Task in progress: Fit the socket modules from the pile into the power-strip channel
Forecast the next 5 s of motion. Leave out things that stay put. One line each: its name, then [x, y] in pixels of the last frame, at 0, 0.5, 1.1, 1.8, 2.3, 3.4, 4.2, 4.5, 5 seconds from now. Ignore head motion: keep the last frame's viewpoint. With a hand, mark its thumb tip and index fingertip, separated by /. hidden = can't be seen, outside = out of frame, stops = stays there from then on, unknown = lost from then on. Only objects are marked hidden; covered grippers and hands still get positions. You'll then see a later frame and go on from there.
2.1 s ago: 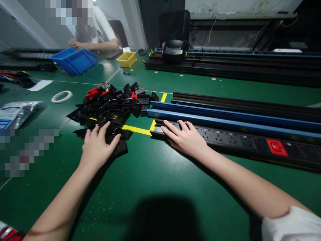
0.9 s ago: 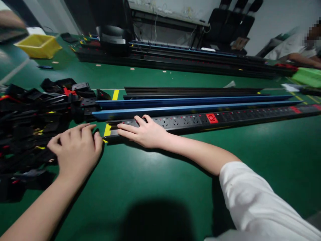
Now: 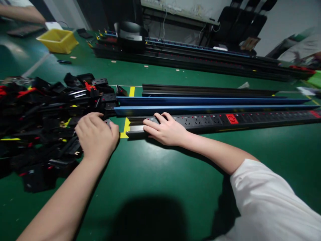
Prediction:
black socket module: [107, 123] [114, 124] [120, 127] [125, 125] [129, 125] [143, 125] stops
left hand: [113, 124]/[102, 115] [117, 128]/[115, 122] [123, 126]/[122, 120] [121, 117]/[120, 117] [122, 119]/[128, 117] [136, 125]/[133, 125] [136, 127]/[139, 123] [137, 126]/[136, 126] [143, 134]/[140, 126]
right hand: [151, 136]/[143, 128] [151, 136]/[146, 128] [151, 135]/[146, 126] [151, 135]/[146, 127] [150, 135]/[148, 114] [150, 135]/[147, 115] [150, 135]/[147, 115] [150, 135]/[145, 115] [149, 135]/[143, 117]

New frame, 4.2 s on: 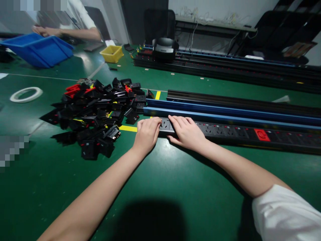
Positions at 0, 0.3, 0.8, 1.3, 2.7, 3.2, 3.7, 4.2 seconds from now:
black socket module: [166, 125] [165, 124] [165, 125] [169, 122] [174, 123] stops
row of black sockets with one red socket: [262, 135] [262, 135] [262, 135] [265, 136] [272, 135] stops
left hand: [159, 126]/[162, 123] [159, 125]/[158, 125] [164, 133]/[161, 125] [145, 119]/[150, 123] [147, 121]/[149, 122] [142, 122]/[138, 113] [142, 122]/[140, 113] [143, 121]/[141, 119]
right hand: [169, 136]/[169, 117] [169, 135]/[167, 117] [168, 135]/[166, 118] [170, 135]/[159, 125] [169, 135]/[170, 130] stops

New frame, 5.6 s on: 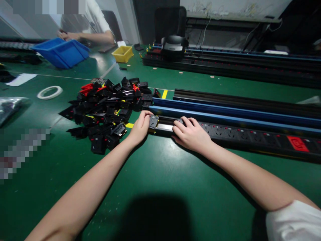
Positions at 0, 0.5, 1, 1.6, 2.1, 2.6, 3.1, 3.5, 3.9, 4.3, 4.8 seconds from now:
black socket module: [153, 121] [154, 121] [158, 122] [163, 123] [170, 124] [172, 122] [171, 121] [172, 121] [175, 122] [180, 123] [182, 123]
row of black sockets with one red socket: [298, 143] [298, 143] [298, 143] [298, 143] [298, 143] [298, 143] [296, 144] [296, 144] [302, 145] [311, 145] [313, 145]
left hand: [149, 115]/[152, 116] [148, 115]/[151, 116] [153, 118]/[150, 121] [161, 121]/[155, 125] [165, 124]/[164, 130] [160, 119]/[159, 127] [157, 118]/[157, 125] stops
right hand: [174, 135]/[175, 130] [174, 135]/[175, 130] [174, 135]/[173, 128] [174, 134]/[175, 115] [174, 135]/[173, 115] [174, 135]/[165, 121] [174, 135]/[163, 123] [173, 135]/[163, 124] [172, 135]/[169, 127] [172, 133]/[174, 129] [172, 134]/[176, 130]

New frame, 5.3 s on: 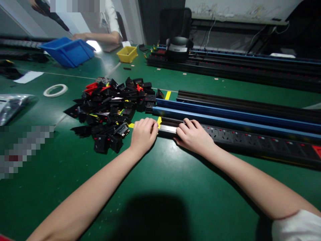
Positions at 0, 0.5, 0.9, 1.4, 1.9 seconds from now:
black socket module with metal contacts: [122, 130] [122, 130] [122, 130] [125, 130] [135, 126]
row of black sockets with one red socket: [318, 151] [312, 149] stops

